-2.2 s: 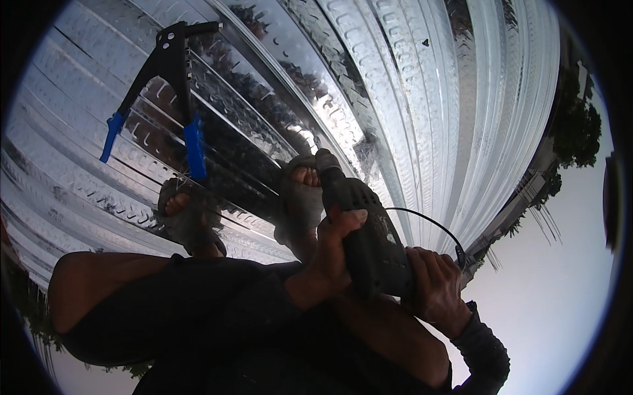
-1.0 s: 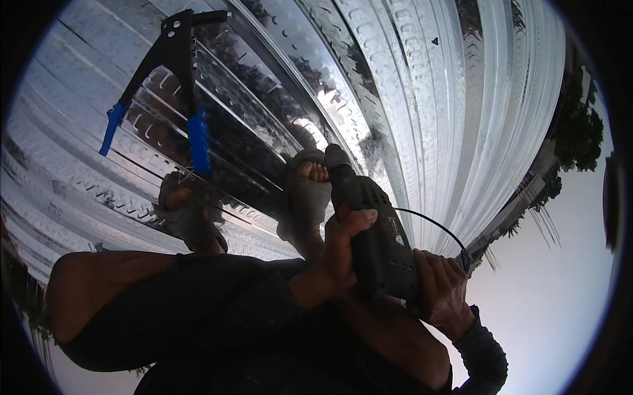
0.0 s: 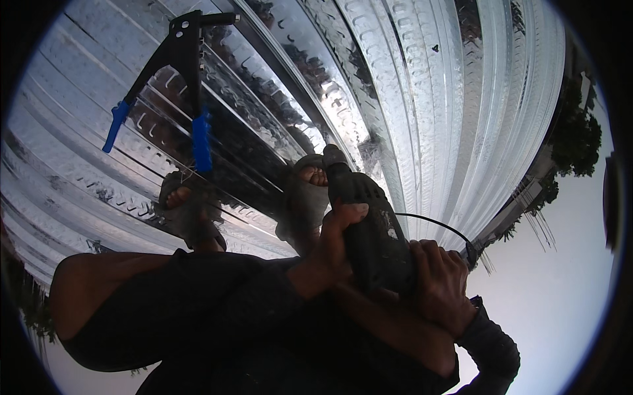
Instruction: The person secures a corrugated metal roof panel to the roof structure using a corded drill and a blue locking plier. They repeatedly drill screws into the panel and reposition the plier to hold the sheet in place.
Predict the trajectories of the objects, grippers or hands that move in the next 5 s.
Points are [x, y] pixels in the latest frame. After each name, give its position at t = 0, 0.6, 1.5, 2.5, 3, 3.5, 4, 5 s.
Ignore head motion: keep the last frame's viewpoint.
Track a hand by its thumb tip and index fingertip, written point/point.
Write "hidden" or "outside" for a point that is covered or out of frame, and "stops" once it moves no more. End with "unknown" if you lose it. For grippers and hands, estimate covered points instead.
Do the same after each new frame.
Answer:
black corded drill: [373, 231] [361, 232] [365, 221] [362, 215] [400, 212] [489, 117] outside outside
left hand: [362, 208]/[378, 202] [345, 201]/[373, 203] [347, 193]/[379, 194] [333, 179]/[360, 178] [368, 155]/[389, 157] unknown
right hand: [407, 273]/[414, 245] [386, 283]/[407, 273] [406, 271]/[417, 260] [411, 247]/[411, 237] [440, 247]/[456, 231] [487, 163]/[575, 190] unknown

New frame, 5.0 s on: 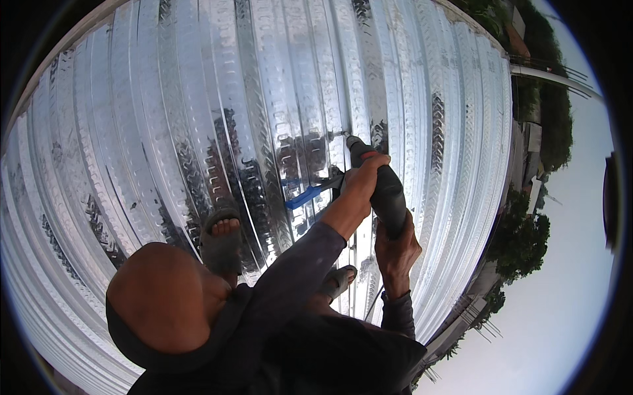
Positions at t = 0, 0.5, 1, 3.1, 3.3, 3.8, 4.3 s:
black corded drill: [386, 190] [379, 184] [379, 186] [433, 239] [430, 237] [418, 233] [415, 237]
small dark rivet: hidden hidden hidden [319, 116] [324, 118] [311, 95] hidden
left hand: [386, 158]/[385, 166] [373, 148]/[377, 156] [374, 150]/[377, 158] [332, 129]/[326, 119] [337, 128]/[327, 123] [327, 102]/[324, 112] [380, 175]/[378, 170]
right hand: [384, 222]/[407, 208] [366, 217]/[397, 195] [364, 220]/[396, 192] [426, 263]/[416, 258] [424, 260]/[413, 254] [412, 257]/[401, 249] [402, 252]/[391, 246]

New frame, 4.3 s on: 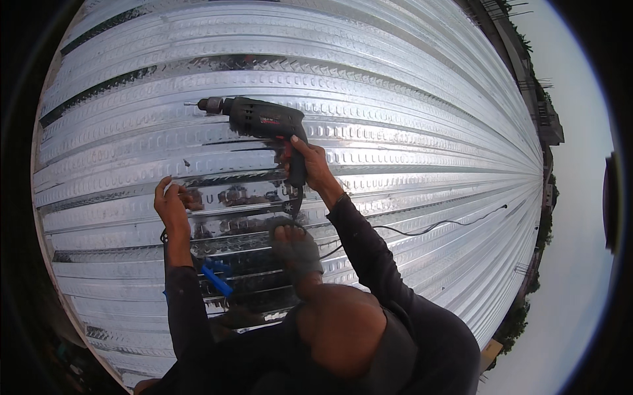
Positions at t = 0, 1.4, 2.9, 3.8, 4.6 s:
blue-handled rivet plier: [203, 269] [203, 269] [176, 247] [192, 228] [116, 217]
left hand: [171, 185]/[172, 179] [88, 269]/[87, 262] [177, 289]/[186, 283] [184, 293]/[186, 283] [138, 280]/[143, 266]
right hand: [293, 138]/[284, 149] [369, 171]/[371, 165] [144, 212]/[142, 210] [192, 245]/[198, 233] [118, 266]/[95, 221]

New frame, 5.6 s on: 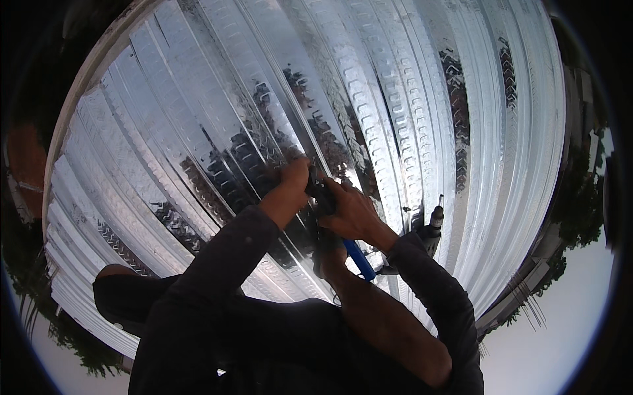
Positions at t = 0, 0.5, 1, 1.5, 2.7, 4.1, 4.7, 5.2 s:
blue-handled rivet plier: [321, 194] [322, 191] [322, 191] [320, 191] [317, 178] [335, 183] [335, 185] [328, 181]
left hand: [308, 159]/[314, 163] [308, 156]/[314, 161] [308, 159]/[313, 161] [307, 157]/[312, 160] [345, 216]/[353, 202] [333, 199]/[346, 201] [334, 201]/[345, 194] [328, 200]/[343, 196]
right hand: [323, 221]/[325, 173] [328, 218]/[328, 173] [330, 219]/[328, 170] [328, 219]/[327, 169] [311, 190]/[324, 187] [334, 201]/[349, 185] [332, 208]/[352, 184] [330, 199]/[342, 182]

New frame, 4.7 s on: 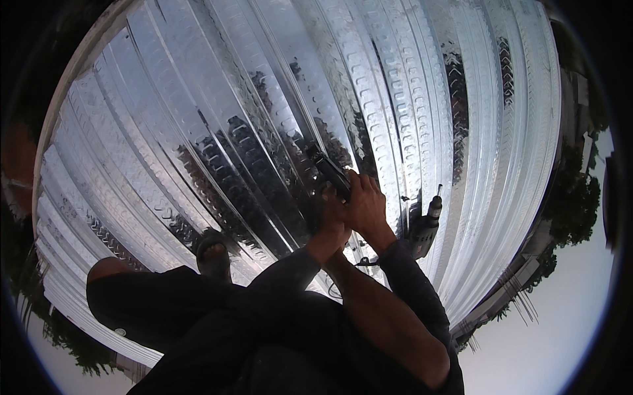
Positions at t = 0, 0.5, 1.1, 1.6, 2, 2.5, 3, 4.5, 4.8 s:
blue-handled rivet plier: [331, 173] [323, 170] [337, 168] [329, 170] [381, 183] [351, 200] [376, 207] [320, 196] [304, 200]
left hand: [329, 189]/[340, 183] [323, 189]/[339, 185] [330, 190]/[341, 188] [339, 192]/[354, 189] [382, 222]/[386, 218] [351, 254]/[363, 251] [366, 279]/[387, 260] [277, 202]/[301, 192] [240, 199]/[260, 185]
right hand: [329, 196]/[349, 172] [326, 188]/[338, 170] [337, 188]/[355, 163] [328, 194]/[343, 177] [388, 221]/[381, 189] [377, 249]/[382, 220] [411, 256]/[415, 232] [349, 205]/[367, 209] [341, 201]/[364, 206]

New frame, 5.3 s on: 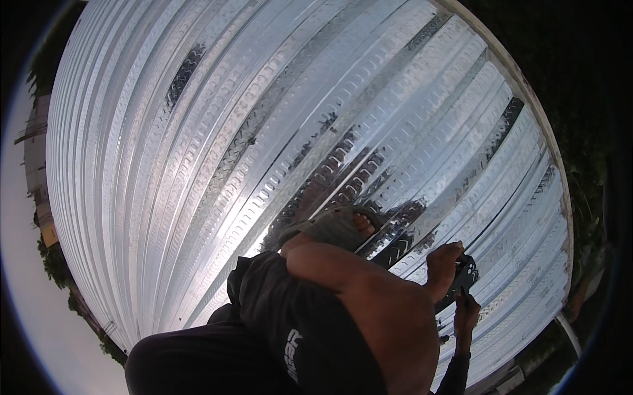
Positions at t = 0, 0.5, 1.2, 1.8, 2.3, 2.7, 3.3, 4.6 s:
blue-handled rivet plier: [464, 276] [474, 287] [463, 269] [457, 261] [453, 254] [449, 250] [452, 252] [450, 257]
small dark rivet: [251, 140] [251, 140] [251, 140] [247, 139] [244, 139] [278, 127] [328, 136] [367, 156]
left hand: [459, 243]/[462, 247] [476, 251]/[478, 254] [460, 240]/[455, 234] [326, 186]/[328, 173] [261, 146]/[254, 141] [266, 129]/[276, 128] [320, 133]/[339, 132] [361, 157]/[371, 141]
right hand: [458, 293]/[458, 303] [458, 296]/[455, 299] [451, 280]/[450, 282] [449, 265]/[450, 271] [444, 267]/[448, 275] [445, 262]/[450, 271] [442, 260]/[445, 267] [434, 266]/[438, 267]

